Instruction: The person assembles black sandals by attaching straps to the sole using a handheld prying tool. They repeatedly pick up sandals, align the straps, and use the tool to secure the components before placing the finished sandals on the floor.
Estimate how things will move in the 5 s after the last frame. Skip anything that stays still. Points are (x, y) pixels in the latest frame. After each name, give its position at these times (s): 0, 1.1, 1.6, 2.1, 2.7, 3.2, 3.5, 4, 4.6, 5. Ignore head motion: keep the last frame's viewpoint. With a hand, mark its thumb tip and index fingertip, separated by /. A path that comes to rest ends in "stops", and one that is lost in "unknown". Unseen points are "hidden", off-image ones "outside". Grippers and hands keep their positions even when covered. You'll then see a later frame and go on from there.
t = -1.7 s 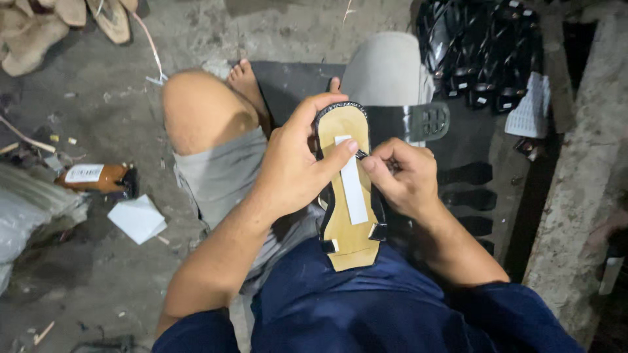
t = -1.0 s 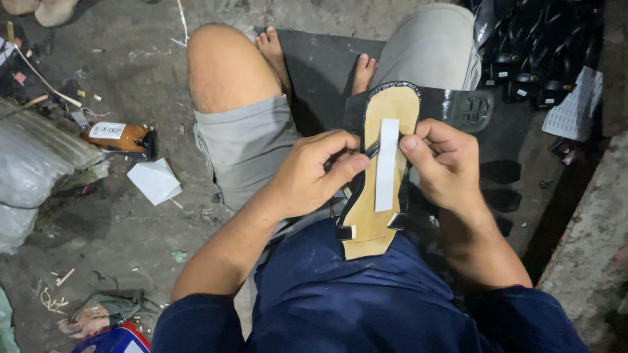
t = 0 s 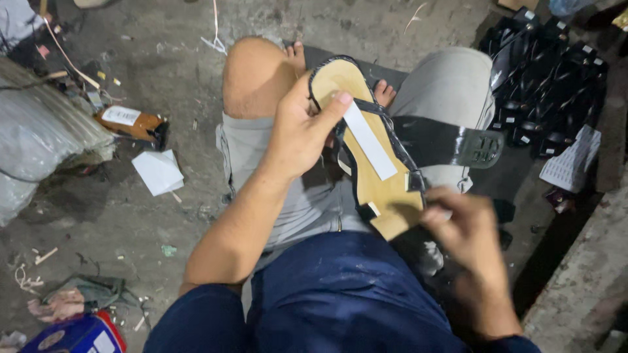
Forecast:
black strappy sandal with tan underside: (368, 147) (371, 165) (362, 181) (359, 178) (360, 162) (423, 150) (414, 158) (413, 162) (427, 160) (436, 173)
black rubber outsole: (437, 142) (413, 206) (391, 204) (384, 207) (362, 177) (439, 179) (424, 191) (418, 192) (438, 182) (436, 195)
left hand: (345, 99)/(347, 83) (341, 144)/(378, 108) (345, 167)/(382, 133) (369, 181)/(377, 139) (305, 137)/(307, 107) (360, 221)/(355, 167) (391, 214)/(384, 182) (396, 203)/(386, 176) (406, 192)/(391, 159) (419, 197)/(412, 180)
right hand: (427, 199)/(426, 198) (436, 194)/(435, 167) (404, 181)/(409, 155) (394, 192)/(403, 161) (403, 223)/(406, 198) (469, 163)/(485, 145) (446, 172)/(467, 158) (447, 174)/(468, 157) (481, 156)/(486, 155) (470, 187)/(474, 184)

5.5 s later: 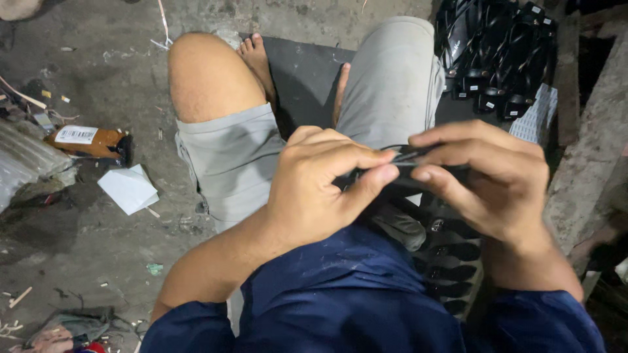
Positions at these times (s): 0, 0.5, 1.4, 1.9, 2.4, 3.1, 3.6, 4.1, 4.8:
black strappy sandal with tan underside: (400, 155) (406, 154) (365, 142) (389, 145) (358, 136) (374, 139) (380, 142) (518, 192) (374, 208)
black rubber outsole: (394, 184) (394, 179) (351, 136) (390, 127) (360, 119) (376, 127) (389, 137) (523, 188) (394, 170)
left hand: (392, 175)/(384, 161) (378, 163)/(370, 155) (322, 74)/(315, 67) (378, 148)/(377, 115) (411, 142)/(414, 128) (416, 145)/(407, 133) (417, 146)/(406, 136) (510, 233)/(521, 189) (383, 233)/(367, 198)
right hand: (418, 172)/(428, 161) (438, 162)/(446, 155) (396, 170)/(405, 139) (404, 158)/(417, 132) (404, 155)/(412, 138) (431, 154)/(428, 141) (441, 150)/(432, 139) (567, 201)/(564, 187) (396, 212)/(397, 180)

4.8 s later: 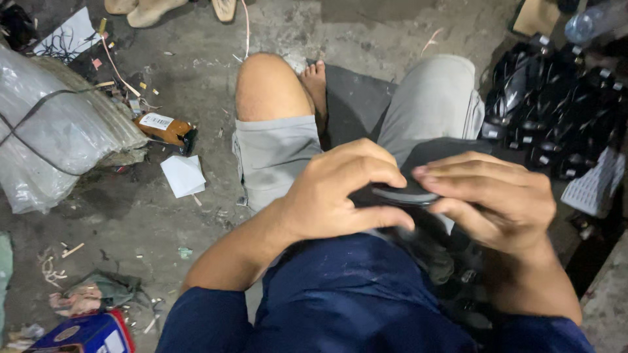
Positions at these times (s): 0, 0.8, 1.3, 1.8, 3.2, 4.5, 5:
black strappy sandal with tan underside: (402, 194) (404, 174) (398, 183) (401, 182) (400, 188) (414, 108) (391, 113)
black rubber outsole: (427, 162) (423, 145) (415, 151) (414, 151) (415, 153) hidden hidden
left hand: (407, 220)/(397, 181) (404, 193)/(398, 170) (398, 188)/(394, 176) (370, 199)/(390, 180) (379, 207)/(392, 185) (382, 169)/(371, 140) (385, 151)/(387, 149)
right hand: (423, 203)/(428, 174) (403, 186)/(412, 176) (400, 192)/(409, 183) (404, 191)/(415, 181) (403, 195)/(414, 185) (404, 152)/(407, 133) (399, 151)/(392, 141)

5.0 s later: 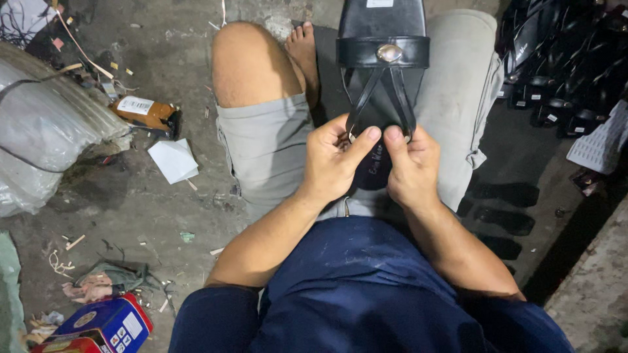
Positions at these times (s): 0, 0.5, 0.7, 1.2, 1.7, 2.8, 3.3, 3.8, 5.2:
black strappy sandal with tan underside: (381, 88) (371, 114) (363, 131) (369, 159) (370, 165) (360, 140) (388, 147) (394, 160) (402, 159)
black rubber outsole: hidden hidden hidden hidden hidden (372, 138) (396, 152) (402, 165) (412, 162)
black-handled hammer-like prying tool: hidden (440, 207) (440, 207) (440, 207) (440, 207) (440, 207) (447, 196) (454, 228) (476, 183)
left hand: (375, 133)/(378, 130) (354, 140)/(361, 124) (361, 156)/(363, 143) (348, 153)/(350, 144) (342, 147)/(363, 112) (382, 164)/(356, 64) (384, 203)/(404, 105) (379, 220)/(406, 104) (386, 210)/(413, 110)
right hand: (392, 131)/(383, 120) (391, 159)/(375, 146) (407, 157)/(387, 143) (389, 164)/(384, 149) (387, 156)/(383, 145) (384, 217)/(386, 174) (434, 201)/(450, 174) (417, 230)/(412, 218) (431, 188)/(429, 175)

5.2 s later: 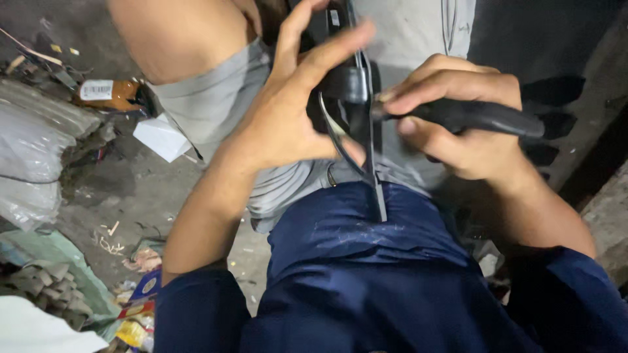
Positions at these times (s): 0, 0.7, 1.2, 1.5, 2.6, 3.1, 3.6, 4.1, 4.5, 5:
black strappy sandal with tan underside: (357, 108) (347, 117) (355, 119) (360, 119) (355, 126) (323, 142) (339, 147) (327, 151) (333, 158) (351, 165)
black rubber outsole: (371, 108) (376, 114) (375, 118) (382, 117) (380, 123) (347, 139) (359, 146) (362, 161) (373, 172) (375, 163)
black-handled hammer-like prying tool: (459, 115) (488, 139) (484, 134) (495, 132) (541, 159) (445, 164) (438, 162) (444, 169) (453, 179) (469, 190)
left hand: (355, 173)/(352, 37) (377, 155)/(354, 36) (369, 152)/(359, 58) (378, 163)/(376, 77) (378, 166)/(377, 83) (350, 175)/(358, 92) (362, 172)/(373, 115) (360, 177)/(346, 156) (368, 183)/(354, 171) (382, 187)/(377, 178)
right hand: (408, 130)/(401, 115) (420, 157)/(409, 145) (422, 152)/(417, 137) (426, 159)/(418, 146) (445, 170)/(437, 152) (395, 168)/(389, 161) (389, 164)/(387, 158) (390, 175)/(390, 167) (402, 179)/(405, 170) (417, 191)/(419, 182)

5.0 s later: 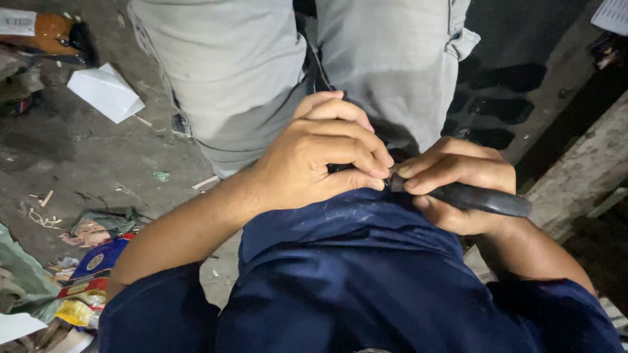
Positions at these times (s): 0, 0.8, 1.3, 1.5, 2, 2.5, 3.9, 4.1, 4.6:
black strappy sandal with tan underside: (345, 162) (358, 149) (353, 149) (351, 144) (346, 136) (383, 147) (332, 105) (336, 104) (343, 104)
black rubber outsole: (373, 162) (376, 147) (369, 147) (366, 151) (364, 142) (394, 142) (342, 107) (348, 108) (353, 109)
black-handled hammer-like prying tool: (466, 196) (474, 175) (457, 159) (449, 164) (452, 138) (504, 172) (439, 200) (443, 191) (454, 175)
left hand: (377, 188)/(372, 177) (384, 196)/(397, 134) (382, 200)/(400, 109) (365, 185)/(388, 104) (375, 174)/(399, 108) (423, 162)/(431, 94) (350, 186)/(343, 41) (356, 192)/(356, 54) (353, 176)/(363, 56)
right hand: (411, 193)/(414, 184) (430, 199)/(421, 187) (404, 180)/(397, 165) (406, 185)/(396, 172) (408, 175)/(397, 154) (436, 176)/(450, 148) (391, 196)/(392, 188) (393, 198)/(393, 189) (395, 187)/(394, 176)

